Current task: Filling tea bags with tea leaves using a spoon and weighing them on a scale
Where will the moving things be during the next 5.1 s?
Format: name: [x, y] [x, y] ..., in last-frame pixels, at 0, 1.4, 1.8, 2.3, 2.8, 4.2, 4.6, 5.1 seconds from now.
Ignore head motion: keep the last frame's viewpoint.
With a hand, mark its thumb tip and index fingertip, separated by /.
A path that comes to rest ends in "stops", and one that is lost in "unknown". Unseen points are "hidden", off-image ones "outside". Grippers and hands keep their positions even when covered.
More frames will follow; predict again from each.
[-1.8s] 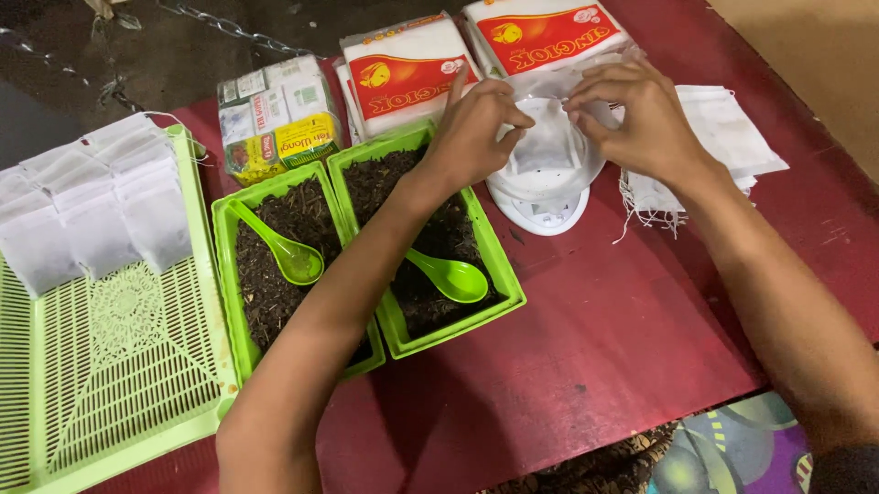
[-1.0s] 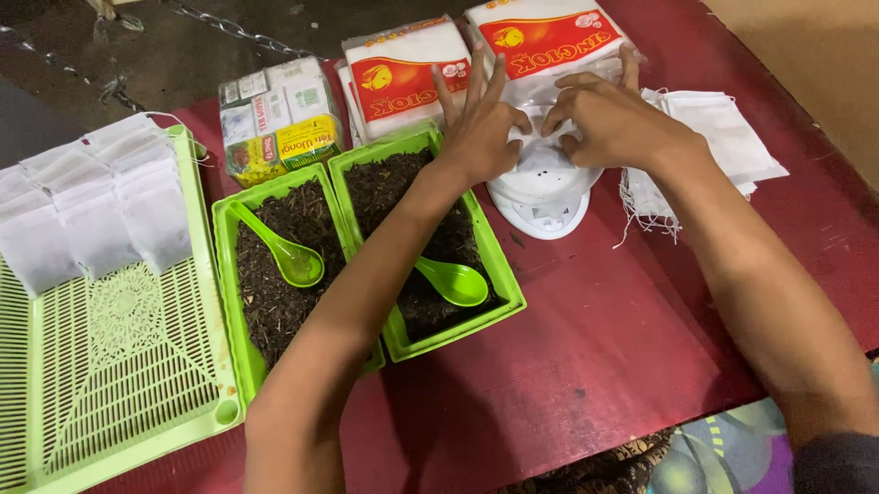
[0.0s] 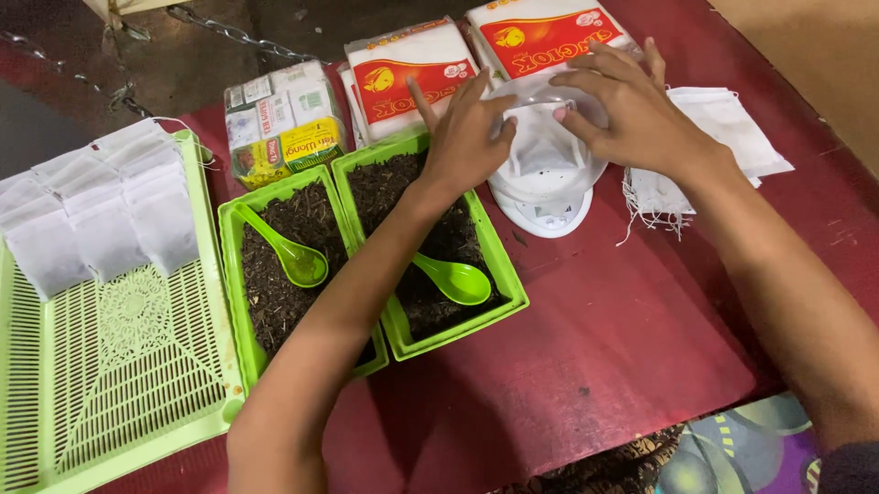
left hand: [514, 123]/[520, 102] [483, 130]/[497, 113] [491, 123]/[497, 101] [531, 225]/[538, 100] [522, 217]/[532, 93] [527, 222]/[530, 96] [530, 223]/[531, 93] [531, 222]/[523, 93]
right hand: [560, 117]/[553, 86] [589, 206]/[578, 142] [580, 212]/[581, 145] [602, 202]/[590, 139] [592, 202]/[584, 141] [599, 217]/[580, 92] [597, 218]/[575, 89] [603, 221]/[591, 78]

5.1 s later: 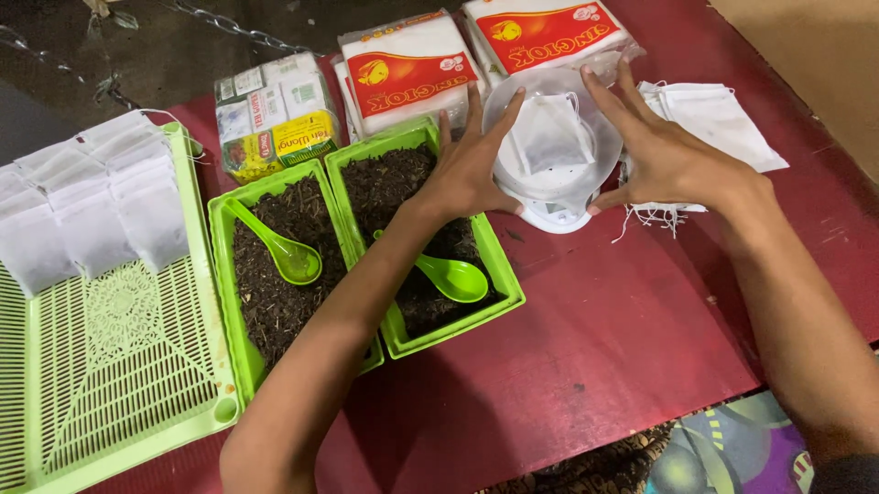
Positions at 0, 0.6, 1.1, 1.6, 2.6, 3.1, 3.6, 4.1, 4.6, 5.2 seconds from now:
left hand: [525, 220]/[518, 89] [534, 220]/[519, 99] [520, 216]/[524, 89] [518, 212]/[517, 97] [519, 212]/[518, 103] [507, 198]/[513, 92] [553, 196]/[504, 60] [504, 127]/[503, 81] [500, 134]/[514, 89] [501, 119]/[503, 82]
right hand: [598, 219]/[587, 74] [588, 220]/[574, 84] [590, 218]/[571, 84] [587, 209]/[565, 87] [591, 223]/[563, 108] [582, 218]/[565, 92] [589, 221]/[576, 125] stops

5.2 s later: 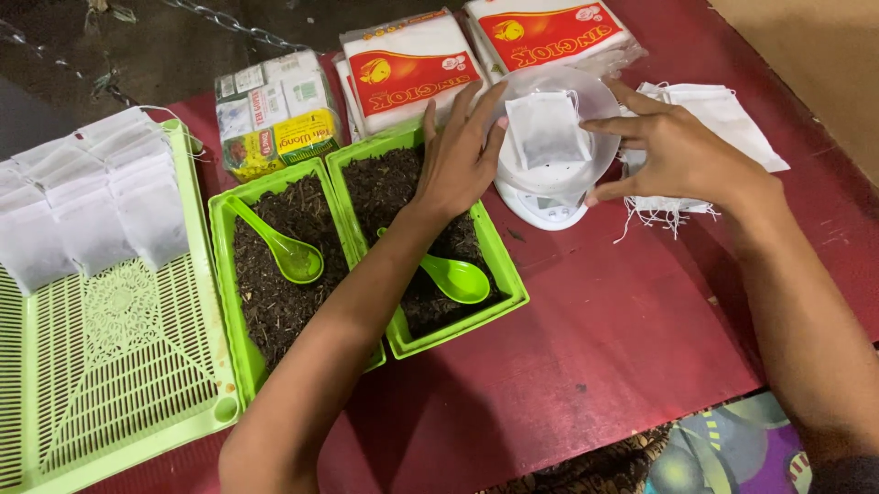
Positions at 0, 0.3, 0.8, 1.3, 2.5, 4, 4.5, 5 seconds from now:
white drawstring tea bag: [547, 129] [547, 129] [547, 129] [541, 129] [549, 118] [553, 112] [553, 114] [565, 142]
left hand: [503, 119]/[505, 81] [502, 119]/[508, 88] [500, 128]/[514, 109] [487, 136]/[512, 111] [532, 145]/[516, 157] [516, 140]/[521, 134] [513, 137]/[517, 136] [527, 162]/[529, 154]
right hand: [596, 209]/[582, 128] [604, 196]/[574, 131] [604, 185]/[601, 172] [582, 138]/[574, 128] [576, 127]/[584, 116] [574, 136]/[575, 126] [578, 131]/[583, 122] [575, 159]/[573, 136]

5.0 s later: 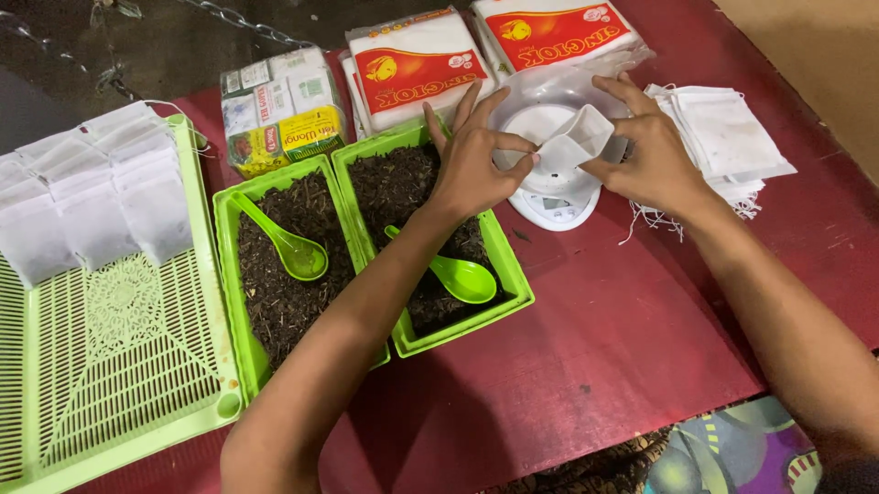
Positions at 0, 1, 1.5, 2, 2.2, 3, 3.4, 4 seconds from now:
white drawstring tea bag: [573, 143] [561, 117] [563, 117] [562, 118] [564, 117] [573, 135] [575, 115] [580, 132]
left hand: [534, 162]/[536, 155] [523, 152]/[525, 150] [524, 151]/[525, 151] [529, 154]/[529, 151] [529, 147]/[530, 144] [542, 149]/[545, 134] [546, 128]/[542, 121] [551, 145]/[544, 137]
right hand: [582, 160]/[580, 137] [578, 141]/[583, 138] [580, 142]/[590, 141] [580, 142]/[589, 139] [585, 137]/[594, 131] [576, 157]/[575, 139] [582, 128]/[593, 133] [576, 145]/[574, 122]

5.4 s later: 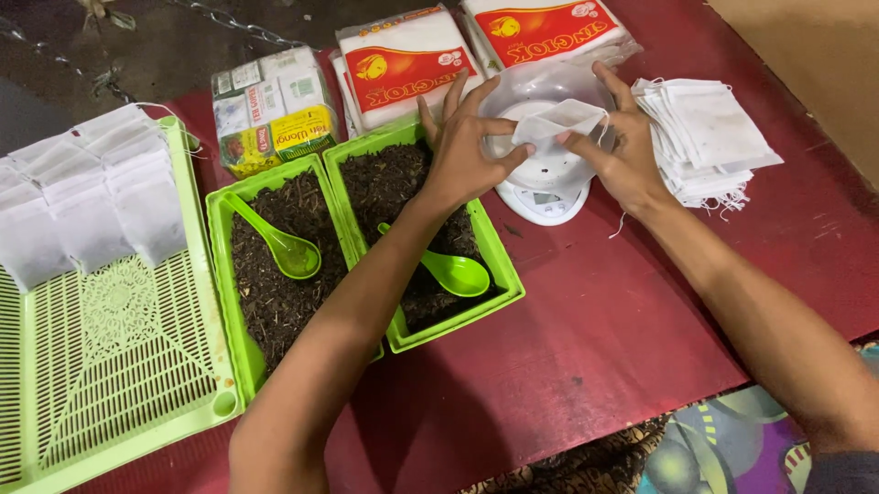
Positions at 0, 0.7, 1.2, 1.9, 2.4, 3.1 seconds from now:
white drawstring tea bag: [558, 126] [560, 143] [557, 134] [559, 127] [559, 121] [539, 118]
left hand: [534, 151]/[521, 142] [526, 155]/[532, 138] [540, 150]/[519, 151] [538, 161]/[520, 151] [534, 147]/[521, 149] [516, 145]/[502, 119]
right hand: [558, 136]/[562, 123] [557, 151]/[556, 130] [568, 122]/[591, 143] [542, 157]/[562, 81] [571, 123]/[583, 132] [578, 115]/[582, 100]

